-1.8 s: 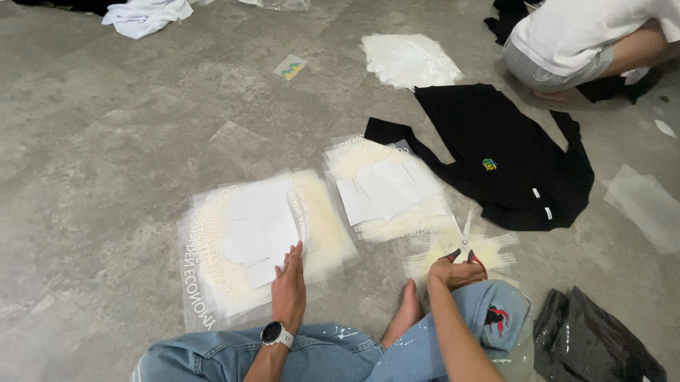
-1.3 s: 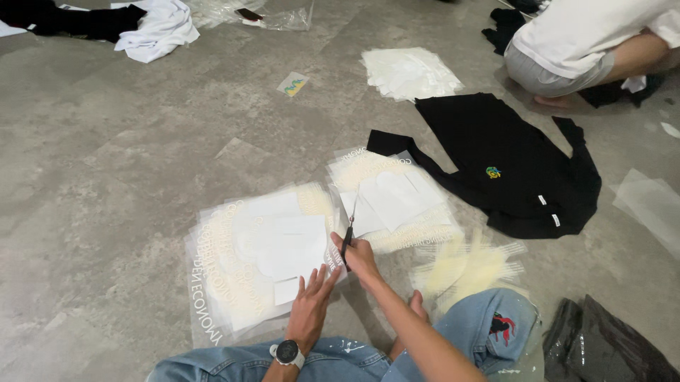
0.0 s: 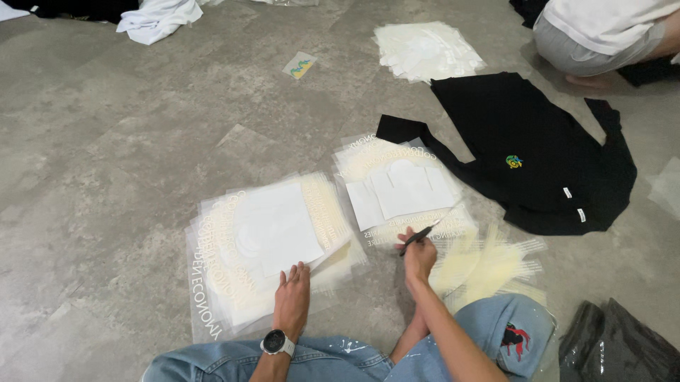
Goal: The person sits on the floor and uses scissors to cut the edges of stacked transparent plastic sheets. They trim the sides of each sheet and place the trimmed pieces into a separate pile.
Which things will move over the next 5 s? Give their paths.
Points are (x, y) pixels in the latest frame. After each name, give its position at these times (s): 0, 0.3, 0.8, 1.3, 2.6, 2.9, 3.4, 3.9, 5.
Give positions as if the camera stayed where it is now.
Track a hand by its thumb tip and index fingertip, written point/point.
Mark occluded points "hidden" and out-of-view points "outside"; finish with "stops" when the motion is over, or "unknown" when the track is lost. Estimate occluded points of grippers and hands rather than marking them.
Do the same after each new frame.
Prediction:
black-handled scissors: (428, 229) (384, 253) (349, 299) (346, 291) (340, 274) (339, 270) (335, 257) (337, 247) (333, 246)
left hand: (296, 289)/(307, 268) (304, 273)/(308, 268) (306, 286)/(324, 262) (309, 289)/(326, 260) (306, 295)/(328, 266) (305, 294)/(326, 266) (306, 295)/(328, 268) (322, 288)/(323, 257) (315, 294)/(332, 262)
right hand: (410, 228)/(404, 235) (367, 262)/(368, 279) (343, 308)/(348, 327) (339, 300)/(345, 317) (335, 279)/(343, 296) (335, 278)/(344, 293) (330, 261)/(338, 277) (332, 250)/(339, 265) (326, 249)/(338, 264)

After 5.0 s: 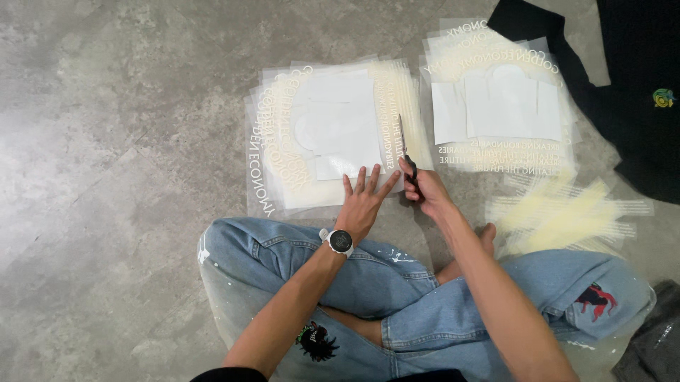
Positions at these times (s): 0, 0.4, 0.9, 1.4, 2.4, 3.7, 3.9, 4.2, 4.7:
black-handled scissors: (406, 154) (405, 142) (403, 121) (396, 91) (467, 127) (570, 141) (543, 168) (597, 175) (455, 185)
clear sheet with white print: (344, 127) (346, 132) (349, 136) (347, 136) (338, 131) (492, 111) stops
clear sheet with white print: hidden hidden hidden hidden hidden (343, 125) (343, 125) (343, 130) (332, 151)
left hand: (371, 199)/(399, 171) (369, 204)/(401, 173) (372, 206)/(402, 175) (373, 205)/(401, 174) (374, 192)/(381, 164) (373, 186)/(353, 155) (372, 184)/(355, 156) (361, 184)/(355, 160) (345, 204)/(354, 184)
right hand: (397, 155)/(405, 174) (395, 144)/(406, 164) (393, 123)/(400, 143) (386, 96)/(396, 116) (459, 139)/(470, 140) (551, 160)/(569, 165) (546, 183)/(550, 187) (561, 174)/(568, 185) (428, 187)/(421, 195)

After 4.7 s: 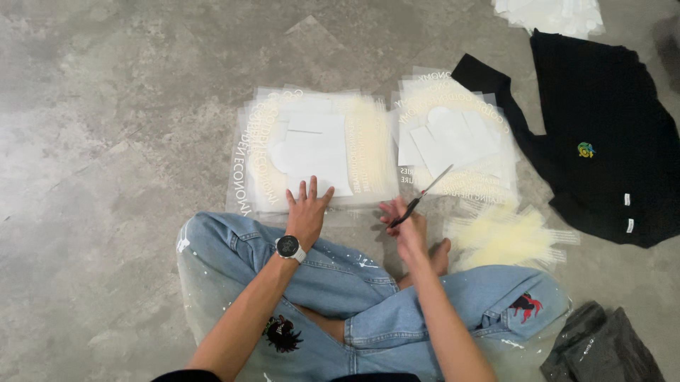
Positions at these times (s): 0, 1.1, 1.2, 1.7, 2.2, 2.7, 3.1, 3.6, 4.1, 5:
black-handled scissors: (420, 196) (373, 210) (375, 220) (371, 206) (374, 209) (373, 205) (372, 202) (371, 195) (371, 188) (371, 178)
clear sheet with white print: (316, 158) (308, 146) (308, 146) (309, 145) (310, 146) (310, 146) stops
left hand: (322, 206)/(332, 190) (328, 199)/(352, 182) (328, 199)/(352, 183) (329, 199)/(351, 183) (333, 201)/(356, 182) (332, 204)/(357, 185) stops
right hand: (397, 196)/(390, 203) (372, 218)/(370, 237) (372, 229)/(372, 248) (371, 213)/(372, 233) (372, 215)/(373, 233) (372, 210)/(373, 227) (369, 206)/(370, 224) (369, 199)/(369, 217) (369, 190)/(369, 208) (367, 181)/(367, 198)

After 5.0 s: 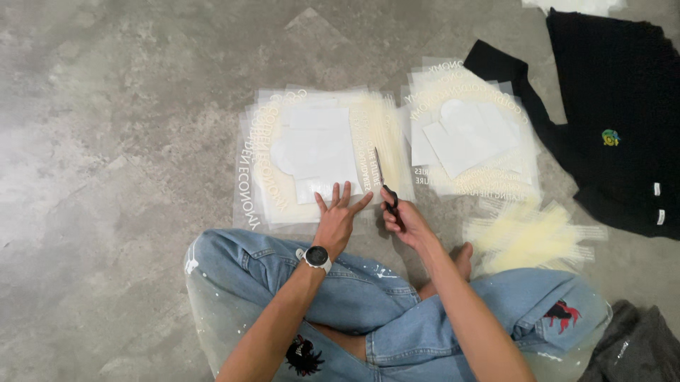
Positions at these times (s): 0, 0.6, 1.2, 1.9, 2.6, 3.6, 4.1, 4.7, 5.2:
black-handled scissors: (384, 184) (382, 175) (379, 166) (381, 153) (378, 135) (397, 185) (564, 217) (449, 145) (524, 174)
clear sheet with white print: (322, 156) (321, 156) (320, 157) (324, 160) (325, 159) (323, 159) (326, 154) (388, 165) (487, 141)
thin clear plastic strip: hidden hidden hidden hidden hidden (373, 189) (508, 212) hidden hidden
left hand: (347, 211)/(374, 192) (346, 212)/(372, 193) (347, 213)/(372, 195) (349, 216)/(376, 199) (348, 218)/(376, 200) (342, 203)/(342, 178) (336, 212)/(357, 175) (382, 221)/(398, 199) (361, 207)/(351, 179)
right hand: (380, 187)/(381, 205) (377, 176)/(381, 194) (374, 168)/(377, 184) (376, 150)/(377, 171) (375, 133)/(376, 154) (389, 187)/(403, 190) (548, 225)/(559, 236) (425, 167)/(433, 168) (491, 175)/(497, 181)

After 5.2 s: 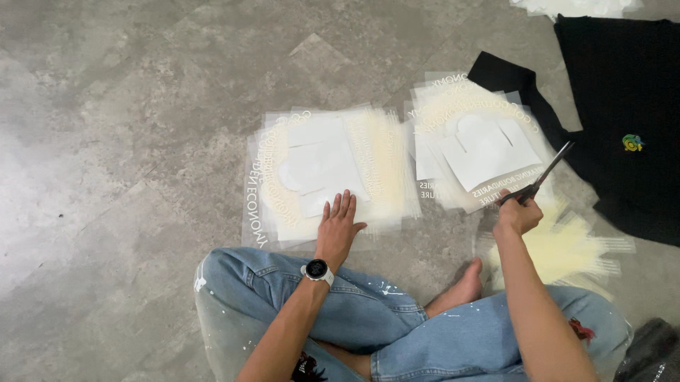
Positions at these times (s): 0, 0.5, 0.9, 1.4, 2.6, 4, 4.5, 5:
black-handled scissors: (537, 185) (426, 212) (390, 260) (390, 237) (383, 238) (386, 214) (390, 211) (388, 216)
left hand: (366, 223)/(355, 196) (350, 227)/(357, 213) (342, 229)/(371, 203) (347, 231)/(371, 207) (348, 231)/(375, 209) (347, 231)/(373, 206) (346, 232)/(374, 207) (347, 227)/(363, 196)
right hand: (501, 187)/(509, 193) (411, 219)/(408, 235) (387, 270)/(390, 293) (384, 246)/(389, 265) (377, 241)/(378, 261) (383, 217)/(386, 237) (387, 215)/(390, 233) (389, 213)/(388, 237)

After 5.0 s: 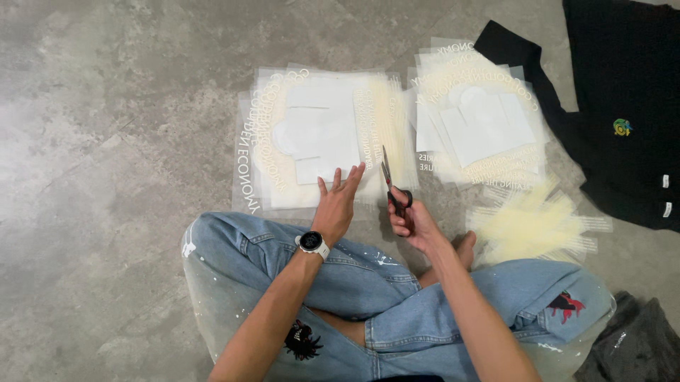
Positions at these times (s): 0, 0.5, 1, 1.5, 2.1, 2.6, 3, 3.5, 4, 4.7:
black-handled scissors: (390, 186) (390, 165) (389, 164) (389, 151) (388, 135) (385, 114) (422, 78) (394, 166) (516, 192) (443, 138)
clear sheet with white print: (322, 136) (326, 135) (326, 135) (330, 137) (329, 133) (328, 135) (336, 135) (322, 138) (318, 141) (383, 154)
thin clear plastic strip: hidden hidden hidden hidden hidden hidden hidden (380, 174) (479, 200) hidden
left hand: (347, 196)/(366, 164) (352, 196)/(378, 175) (352, 197)/(378, 177) (353, 200)/(380, 180) (352, 200)/(380, 181) (352, 202)/(381, 182) (355, 204)/(382, 182) (350, 192)/(353, 167) (347, 184)/(353, 160) (357, 210)/(409, 196)
right hand: (391, 182)/(388, 207) (385, 164)/(385, 187) (382, 165)/(385, 184) (381, 151)/(385, 171) (381, 133)/(384, 153) (380, 115)/(383, 133) (408, 83)/(407, 102) (392, 171)/(402, 170) (527, 210)/(527, 209) (422, 162)/(422, 164)

